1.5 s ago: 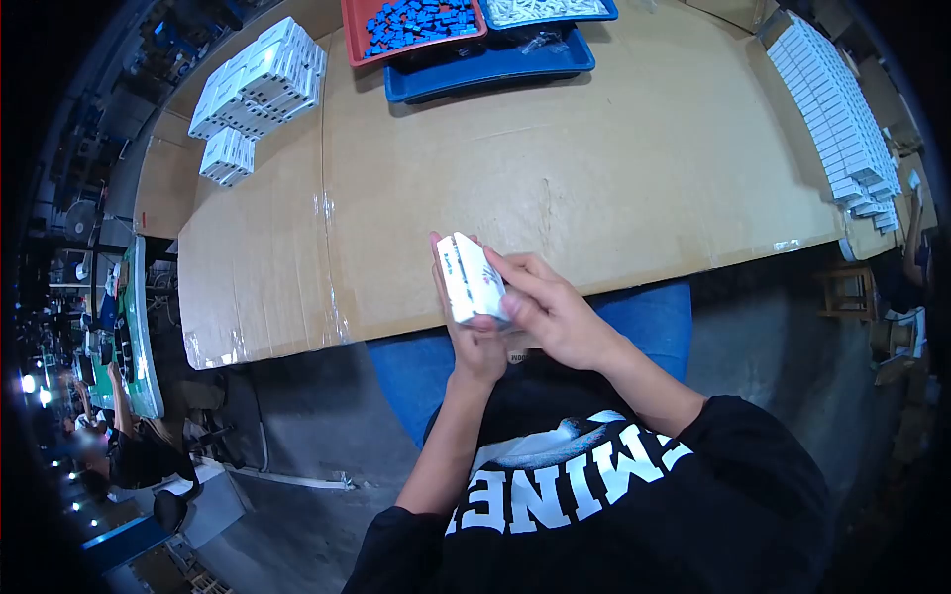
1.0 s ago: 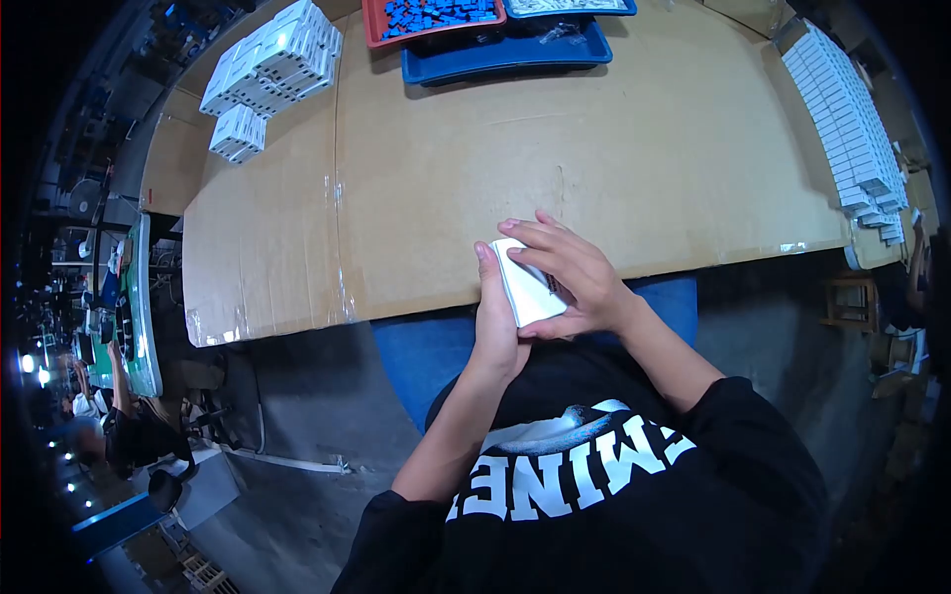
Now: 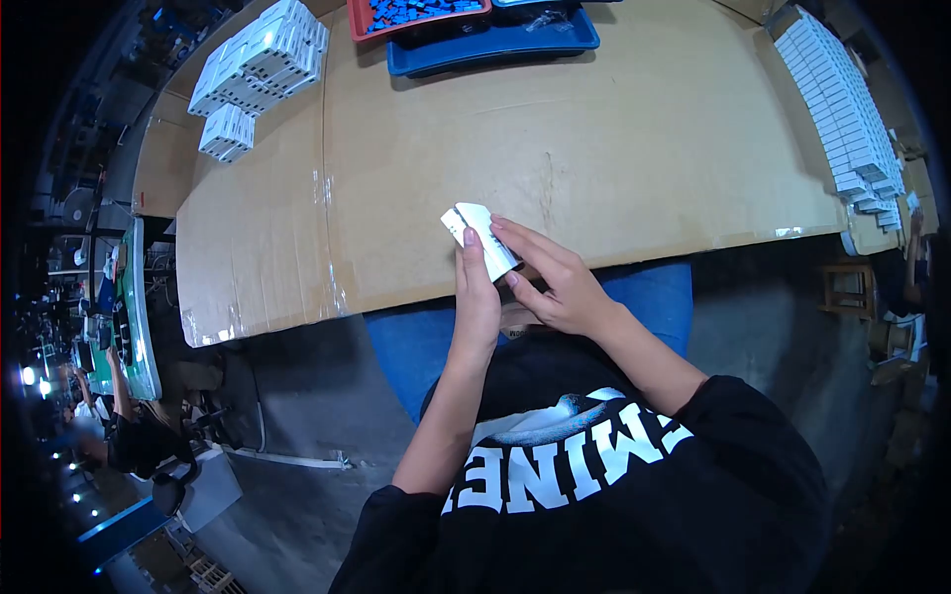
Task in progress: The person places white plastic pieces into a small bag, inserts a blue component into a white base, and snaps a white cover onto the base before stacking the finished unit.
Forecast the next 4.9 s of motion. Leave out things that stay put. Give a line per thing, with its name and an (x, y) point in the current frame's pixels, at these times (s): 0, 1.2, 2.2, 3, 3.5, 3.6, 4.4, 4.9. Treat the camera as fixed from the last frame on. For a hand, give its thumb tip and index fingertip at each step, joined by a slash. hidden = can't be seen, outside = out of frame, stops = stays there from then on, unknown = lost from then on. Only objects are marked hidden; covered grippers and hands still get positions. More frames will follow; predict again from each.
white square plastic base: (462, 239) (466, 236) (461, 242) (469, 255) (474, 248) (470, 250) (469, 256) (490, 293)
flat white square cover: (489, 242) (482, 237) (475, 239) (487, 244) (489, 244) (485, 248) (487, 251) (513, 294)
left hand: (458, 233)/(490, 221) (459, 230)/(485, 231) (453, 250)/(457, 196) (451, 266)/(466, 206) (502, 281)/(443, 203) (491, 274)/(435, 208) (504, 305)/(437, 215) (461, 247)/(517, 243)
right hand: (515, 277)/(497, 227) (504, 270)/(494, 237) (487, 285)/(488, 232) (499, 287)/(497, 239) (487, 261)/(483, 224) (482, 267)/(480, 223) (494, 268)/(477, 224) (501, 339)/(478, 258)

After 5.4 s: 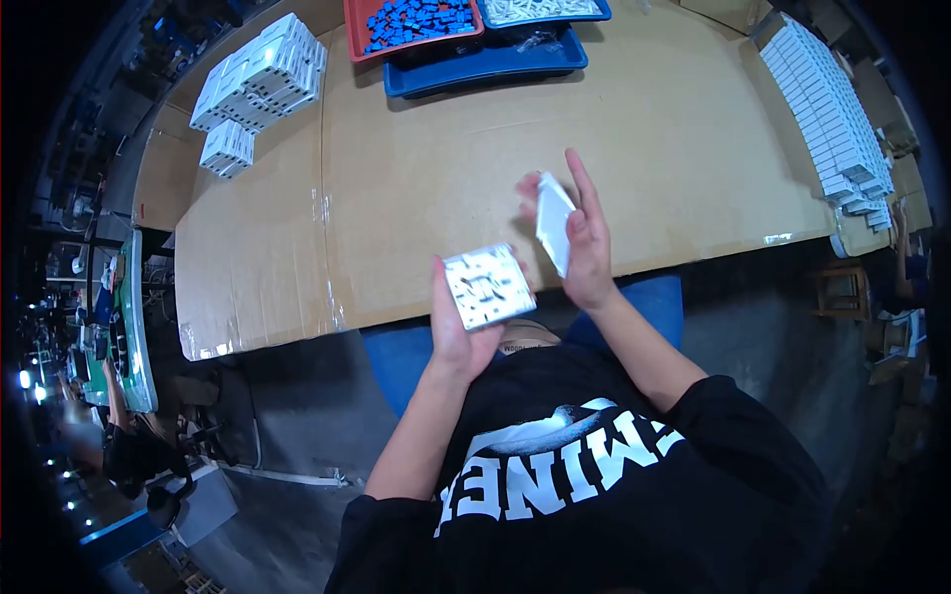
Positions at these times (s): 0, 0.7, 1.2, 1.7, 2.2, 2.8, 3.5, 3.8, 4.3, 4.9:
white square plastic base: (487, 287) (451, 212) (448, 177) stops
flat white square cover: (554, 224) (532, 201) (521, 160) stops
small clear plastic bag: hidden hidden hidden hidden (474, 89) (495, 249) (473, 244) (475, 242) (478, 244) (490, 257)
left hand: (437, 260)/(504, 246) (480, 275)/(471, 231) (485, 231)/(456, 184) (480, 232)/(455, 189) (469, 228)/(449, 192) (467, 228)/(480, 223) (469, 238)/(482, 236) (470, 238)/(486, 237) (465, 241)/(481, 232) (513, 266)/(490, 226)
right hand: (570, 219)/(558, 165) (522, 248)/(529, 213) (460, 106)/(465, 87) (429, 74)/(459, 56) (487, 91)/(485, 72) (506, 238)/(500, 235) (499, 255)/(494, 250) (500, 248)/(497, 243) (504, 245)/(500, 241) (508, 244)/(498, 237)

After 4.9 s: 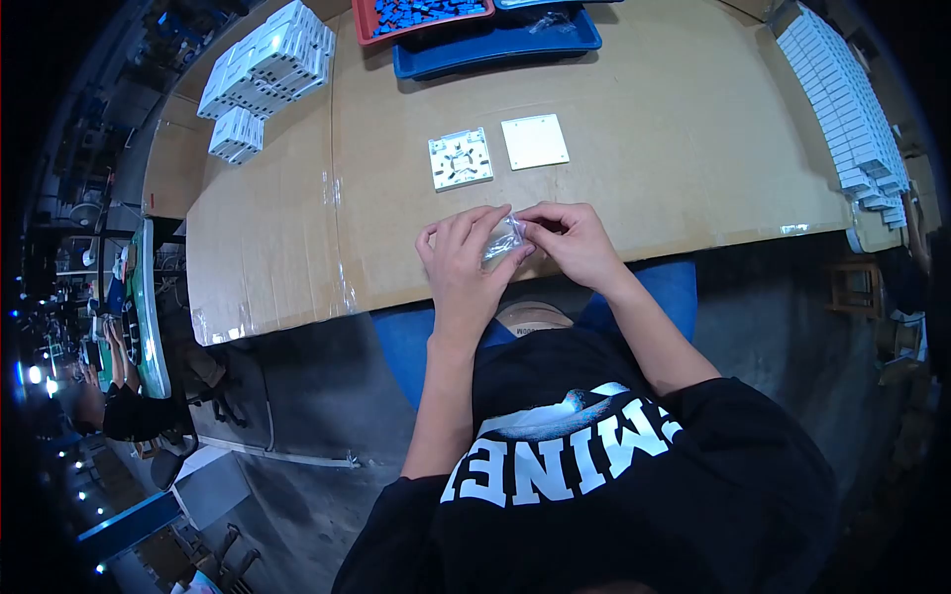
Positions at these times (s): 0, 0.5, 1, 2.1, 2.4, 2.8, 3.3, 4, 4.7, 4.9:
small clear plastic bag: (502, 239) (495, 246) (533, 258) (511, 227) (503, 225) (506, 225) (509, 222) (511, 231) (515, 239) (513, 241)
small white plastic piece: hidden hidden hidden hidden hidden hidden outside (537, 161) (512, 219) hidden
left hand: (525, 249)/(502, 207) (520, 247)/(502, 223) (523, 244)/(545, 262) (494, 206)/(534, 209) (479, 200)/(519, 203) (486, 198)/(531, 202) (491, 198)/(538, 200) (491, 203)/(537, 207) (498, 213)/(532, 216) (499, 217)/(533, 216)
right hand: (520, 226)/(511, 219) (528, 226)/(520, 221) (533, 229)/(501, 245) (570, 97)/(552, 124) (574, 1)/(573, 13) outside outside (545, 161)/(546, 156) (524, 218)/(522, 216) (512, 219)/(515, 226)

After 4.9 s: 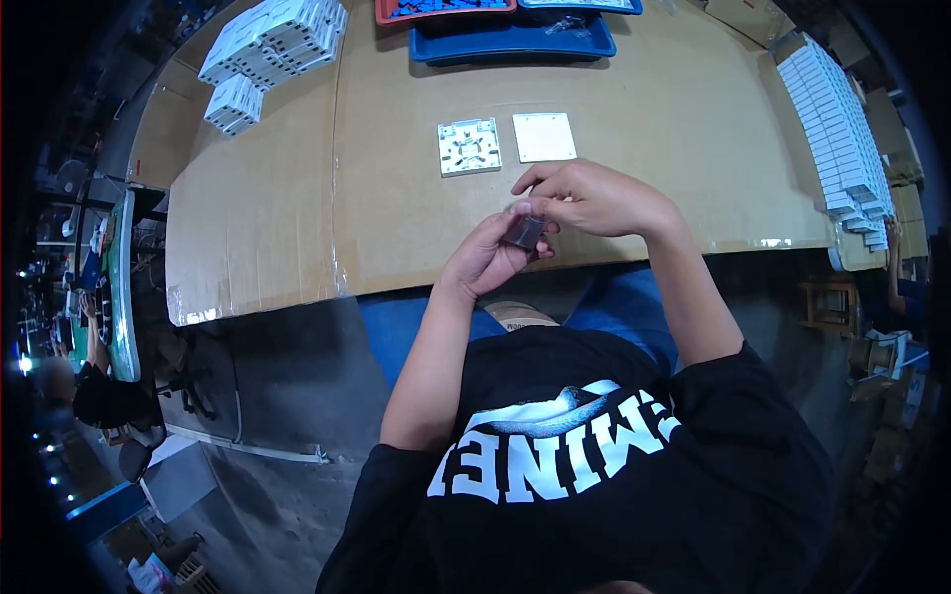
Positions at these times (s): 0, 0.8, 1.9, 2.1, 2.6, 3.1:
small clear plastic bag: (523, 230) (528, 219) (532, 211) (531, 211) (524, 214) (531, 223)
small white plastic piece: hidden hidden hidden outside (568, 107) (537, 206)
left hand: (512, 205)/(544, 207) (504, 193)/(551, 198) (514, 187)/(557, 188) (514, 193)/(553, 190) (507, 193)/(547, 193) (518, 197)/(550, 208)
right hand: (531, 205)/(529, 214) (553, 140)/(534, 141) outside outside (577, 109)/(573, 96) (552, 207)/(548, 200)

